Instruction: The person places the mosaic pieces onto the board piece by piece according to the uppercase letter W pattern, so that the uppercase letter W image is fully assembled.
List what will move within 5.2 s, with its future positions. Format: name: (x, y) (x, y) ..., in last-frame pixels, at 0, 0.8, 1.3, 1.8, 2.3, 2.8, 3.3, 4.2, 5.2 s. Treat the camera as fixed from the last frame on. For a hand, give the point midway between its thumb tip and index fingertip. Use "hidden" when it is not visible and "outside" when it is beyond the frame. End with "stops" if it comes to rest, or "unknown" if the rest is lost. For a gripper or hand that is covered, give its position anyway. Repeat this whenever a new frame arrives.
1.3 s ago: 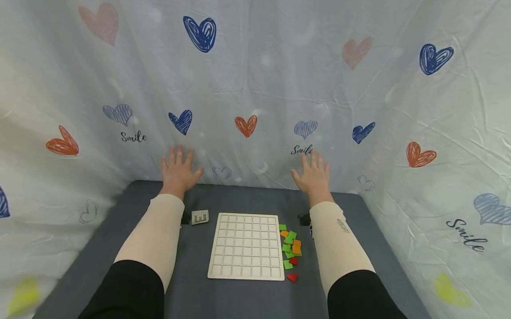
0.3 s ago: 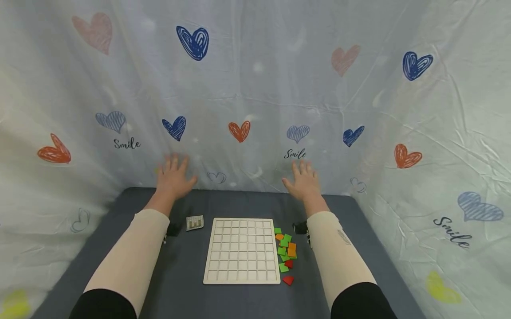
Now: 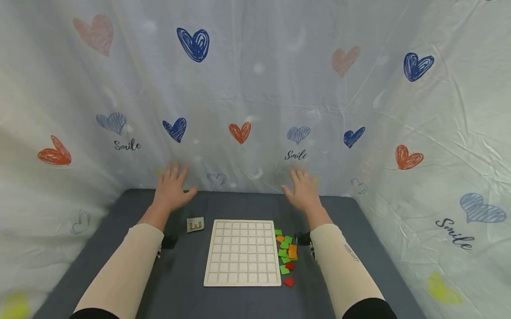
green square tile: (279, 232) (279, 232) (279, 232) (279, 232) (278, 231) (278, 224) (267, 228) (261, 238) (261, 238)
left hand: (189, 176) (202, 201) (206, 226) (210, 238) (211, 245) stops
right hand: (285, 177) (276, 203) (277, 218) (280, 229) (279, 233) (277, 226) (267, 229) (260, 239) (278, 226)

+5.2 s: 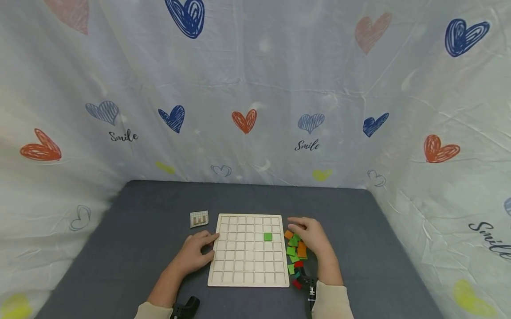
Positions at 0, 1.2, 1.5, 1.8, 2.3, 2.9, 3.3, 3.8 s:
orange square tile: (302, 253) (302, 252) (303, 250) (304, 237) (288, 234) (269, 243) stops
right hand: (287, 223) (299, 253) (300, 252) (303, 240) (286, 237) (268, 244) stops

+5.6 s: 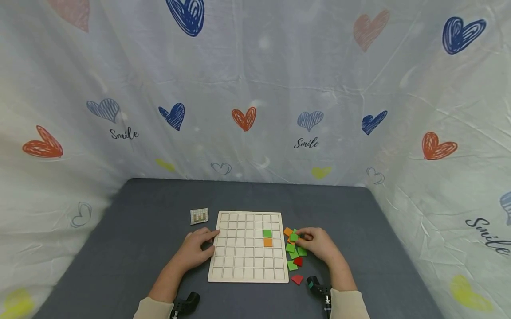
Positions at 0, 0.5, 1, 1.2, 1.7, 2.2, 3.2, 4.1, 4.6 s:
green square tile: (294, 237) (297, 233) (282, 238) (272, 246) (268, 254) stops
right hand: (294, 239) (299, 233) (281, 240) (272, 248) (269, 255) (269, 255) (298, 264) stops

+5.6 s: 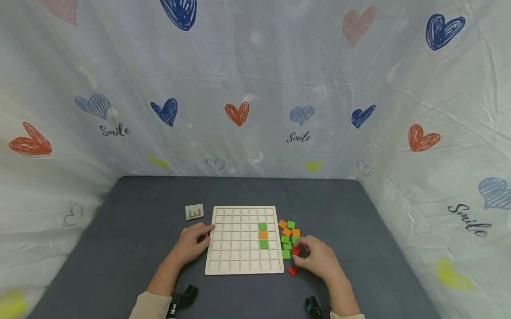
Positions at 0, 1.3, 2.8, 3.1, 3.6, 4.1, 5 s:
red quarter-circle tile: (296, 251) (265, 250) stops
right hand: (292, 255) (262, 254) (274, 241) (284, 236) (286, 241) stops

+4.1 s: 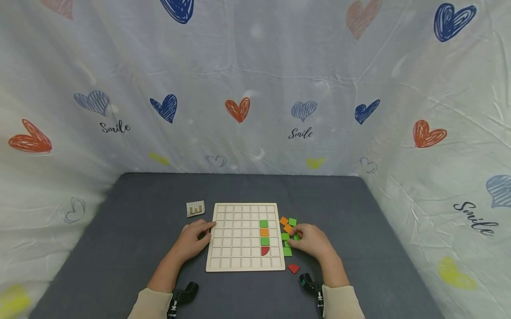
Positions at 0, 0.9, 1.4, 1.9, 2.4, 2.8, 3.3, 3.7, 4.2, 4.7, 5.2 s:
green square tile: (285, 237) (286, 237) (285, 230) (264, 239) (254, 250) stops
right hand: (287, 240) (287, 239) (286, 233) (265, 242) (255, 252) (253, 252) (254, 250) (271, 235) (292, 226) (296, 229) (299, 229)

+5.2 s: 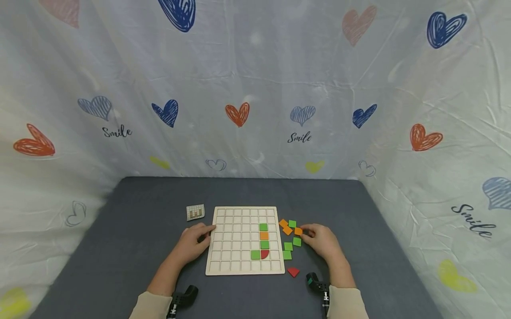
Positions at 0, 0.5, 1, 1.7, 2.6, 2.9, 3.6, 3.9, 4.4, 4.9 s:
orange square tile: (299, 231) (300, 221) (279, 226) (248, 247) (245, 254) stops
green square tile: (297, 241) (297, 241) (297, 241) (297, 241) (297, 241) (297, 241) (297, 241) (297, 242) (296, 240) (295, 230)
right hand: (299, 232) (299, 224) (280, 229) (248, 248) (245, 255) (245, 254) (280, 232) (295, 239) (298, 244) (296, 233)

